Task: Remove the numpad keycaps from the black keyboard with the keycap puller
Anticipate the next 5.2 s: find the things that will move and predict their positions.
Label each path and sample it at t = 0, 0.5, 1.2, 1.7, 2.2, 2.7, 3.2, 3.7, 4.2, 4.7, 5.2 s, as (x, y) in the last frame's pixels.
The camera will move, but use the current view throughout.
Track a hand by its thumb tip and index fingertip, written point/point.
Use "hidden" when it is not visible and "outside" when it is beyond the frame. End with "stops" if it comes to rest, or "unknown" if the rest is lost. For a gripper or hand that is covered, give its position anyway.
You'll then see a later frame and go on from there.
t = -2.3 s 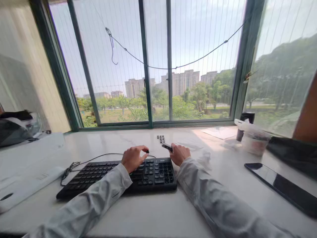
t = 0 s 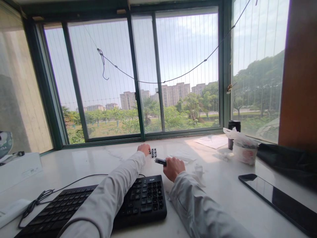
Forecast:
black keycap puller tool: (161, 162) (161, 162) (161, 159) (171, 151) (164, 159) (164, 159) (163, 158) (160, 158) (157, 163) (153, 166) (153, 170)
right hand: (167, 165)/(167, 165) (167, 165)/(167, 166) (162, 161)/(165, 162) (165, 147)/(164, 156) (159, 150)/(160, 157) (161, 150)/(160, 155) (160, 151)/(159, 155) (151, 156)/(160, 167) (148, 163)/(154, 173) (143, 167)/(151, 179) (143, 173)/(149, 186)

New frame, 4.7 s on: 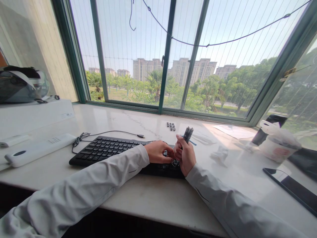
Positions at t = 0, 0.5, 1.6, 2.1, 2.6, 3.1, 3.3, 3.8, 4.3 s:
black keycap puller tool: (187, 137) (187, 140) (201, 141) (179, 139) stops
black keycap: hidden hidden (171, 147) (171, 134) stops
left hand: (172, 161)/(173, 162) (176, 161)/(173, 160) (176, 147)/(174, 148) (172, 136)/(171, 134) stops
right hand: (177, 135)/(182, 147) (176, 140)/(180, 153) (185, 137)/(187, 151) (173, 139)/(173, 136) stops

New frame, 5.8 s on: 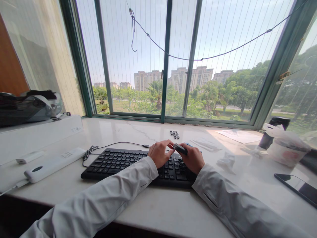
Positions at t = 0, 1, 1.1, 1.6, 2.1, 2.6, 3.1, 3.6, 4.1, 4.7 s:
black keycap puller tool: (181, 149) (181, 149) (182, 149) (181, 150) (182, 149) (181, 149) (181, 148) (189, 142) (189, 141) (192, 140)
black keycap: (174, 147) (175, 146) (175, 146) (174, 147) (174, 147) (174, 147) (174, 146) (172, 146) (169, 139) (171, 135)
left hand: (174, 150)/(174, 147) (174, 149)/(174, 145) (174, 149)/(174, 145) (174, 151)/(174, 146) (176, 149)/(175, 147) (175, 150)/(175, 147) (174, 148)/(174, 145) (172, 148)/(173, 145) (168, 141)/(169, 138) (171, 137)/(171, 135)
right hand: (178, 150)/(177, 149) (179, 150)/(177, 149) (179, 150)/(178, 149) (179, 150)/(178, 149) (180, 150)/(178, 150) (180, 150)/(178, 150) (181, 148)/(179, 149) (187, 141)/(189, 147) (187, 141)/(188, 147) (193, 141)/(193, 145)

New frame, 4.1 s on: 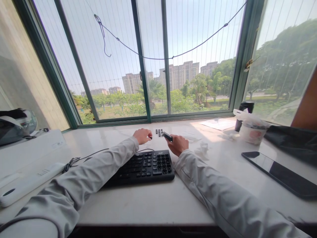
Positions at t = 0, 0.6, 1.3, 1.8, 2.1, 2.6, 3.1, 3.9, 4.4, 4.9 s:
black keycap puller tool: (168, 137) (172, 135) (171, 136) (171, 134) (173, 130) (168, 141) (168, 142) (164, 144) (163, 147) (161, 151)
black keycap: (151, 138) (157, 133) stops
left hand: (150, 140)/(152, 137) (156, 136)/(156, 133) (157, 136)/(158, 134) (157, 132)/(157, 132) (156, 148)/(155, 149) (159, 167)/(159, 166) (158, 169)/(158, 169) (154, 170)/(156, 170) (159, 176)/(159, 171) (159, 175)/(157, 171)
right hand: (165, 137)/(169, 142) (172, 136)/(174, 140) (171, 137)/(173, 140) (170, 136)/(172, 140) (167, 128)/(167, 138) (159, 138)/(163, 150) (158, 139)/(162, 151) (154, 142)/(160, 153) (153, 147)/(158, 160) (151, 150)/(155, 163)

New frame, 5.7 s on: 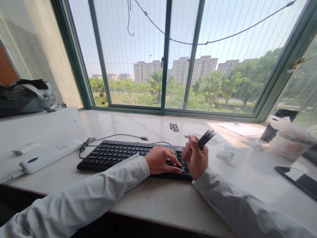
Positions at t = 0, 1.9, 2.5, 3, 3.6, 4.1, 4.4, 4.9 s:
black keycap puller tool: (205, 139) (196, 166) (181, 152) (181, 148) (182, 145) (182, 145) (181, 144) (184, 142)
black keycap: (182, 169) hidden (174, 146) (173, 141) stops
left hand: (183, 174)/(182, 167) (181, 174)/(179, 168) (176, 149)/(173, 146) (173, 143)/(171, 141) (171, 145)/(170, 140) stops
right hand: (188, 135)/(193, 150) (178, 155)/(182, 172) (179, 152)/(175, 147) (182, 150)/(174, 139) (181, 146)/(176, 141) (179, 146)/(175, 141) (177, 145)/(176, 142) (175, 143)/(177, 143)

